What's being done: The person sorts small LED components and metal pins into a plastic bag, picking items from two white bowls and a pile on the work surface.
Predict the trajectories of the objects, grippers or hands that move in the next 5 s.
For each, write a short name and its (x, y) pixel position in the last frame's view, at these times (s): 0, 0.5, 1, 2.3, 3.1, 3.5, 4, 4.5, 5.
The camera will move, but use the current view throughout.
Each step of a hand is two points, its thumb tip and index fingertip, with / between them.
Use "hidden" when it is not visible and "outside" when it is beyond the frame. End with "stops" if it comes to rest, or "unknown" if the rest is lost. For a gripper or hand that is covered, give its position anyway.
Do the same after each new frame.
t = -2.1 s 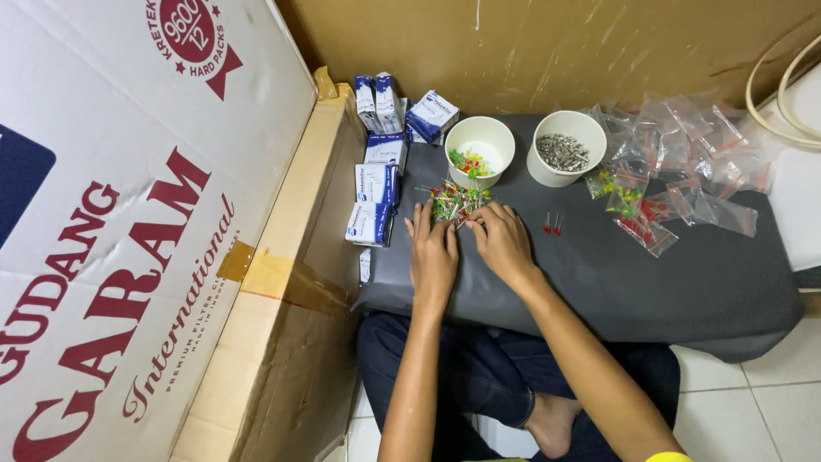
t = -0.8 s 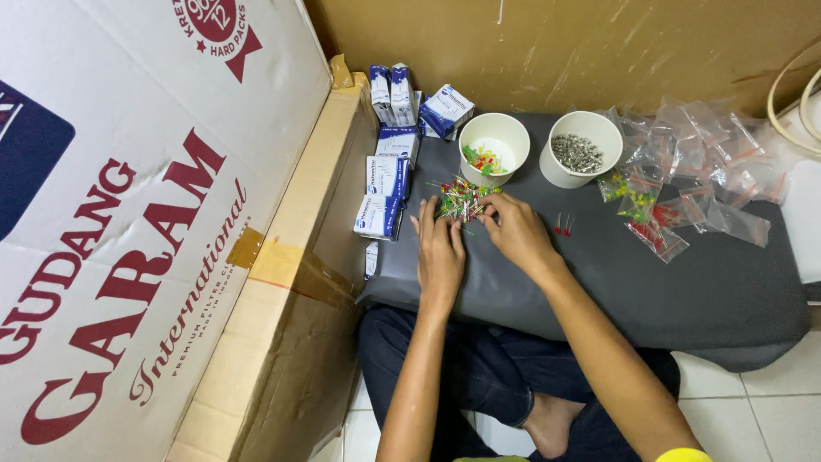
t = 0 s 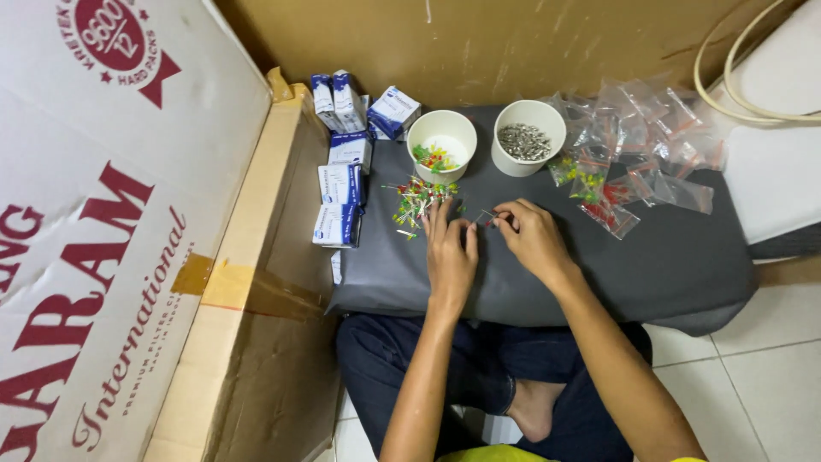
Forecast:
red LED with metal leads: (493, 217) (549, 213) (540, 211) (537, 219) (530, 217) stops
red LED with metal leads: hidden hidden hidden hidden (564, 213) (535, 217) stops
left hand: (475, 228)/(471, 227) (509, 218)/(503, 218) (518, 221)/(510, 217) (523, 221)/(518, 211) (516, 222)/(508, 214) stops
right hand: (501, 223)/(496, 212) (560, 216)/(556, 206) (546, 216)/(541, 196) (543, 229)/(538, 221) (572, 221)/(569, 211) (537, 226)/(538, 216) stops

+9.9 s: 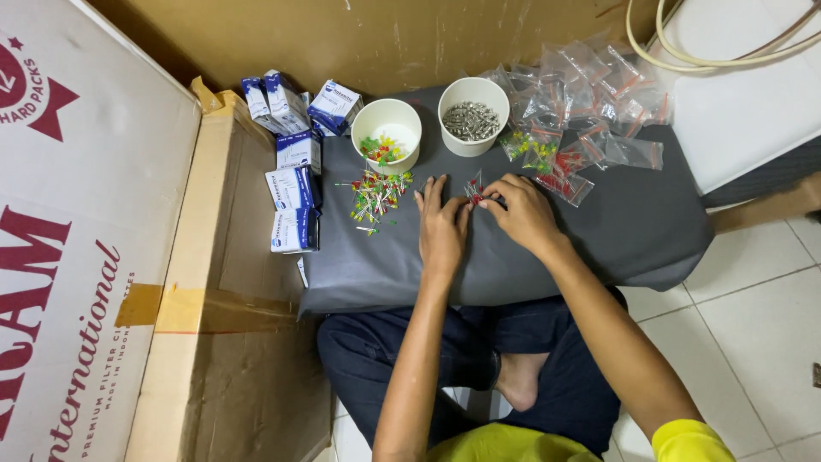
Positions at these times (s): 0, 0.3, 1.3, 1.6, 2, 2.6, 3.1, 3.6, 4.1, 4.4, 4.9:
red LED with metal leads: hidden hidden hidden hidden hidden hidden (387, 197) (389, 203) (400, 204) (434, 200) (497, 183)
left hand: (472, 207)/(468, 202) (471, 203)/(466, 194) (380, 213)/(372, 204) (374, 214)/(369, 209) (375, 214)/(367, 211) (371, 212)/(365, 211) (376, 215)/(366, 211) (376, 218)/(370, 212) (366, 215)/(365, 214) (399, 216)/(395, 216) (460, 194)/(457, 193)
right hand: (487, 207)/(487, 197) (487, 198)/(486, 191) (394, 211)/(389, 205) (381, 213)/(376, 205) (382, 211)/(384, 202) (387, 205)/(387, 201) (391, 204)/(387, 198) (393, 209)/(389, 203) (405, 208)/(401, 203) (438, 207)/(437, 199) (499, 189)/(503, 180)

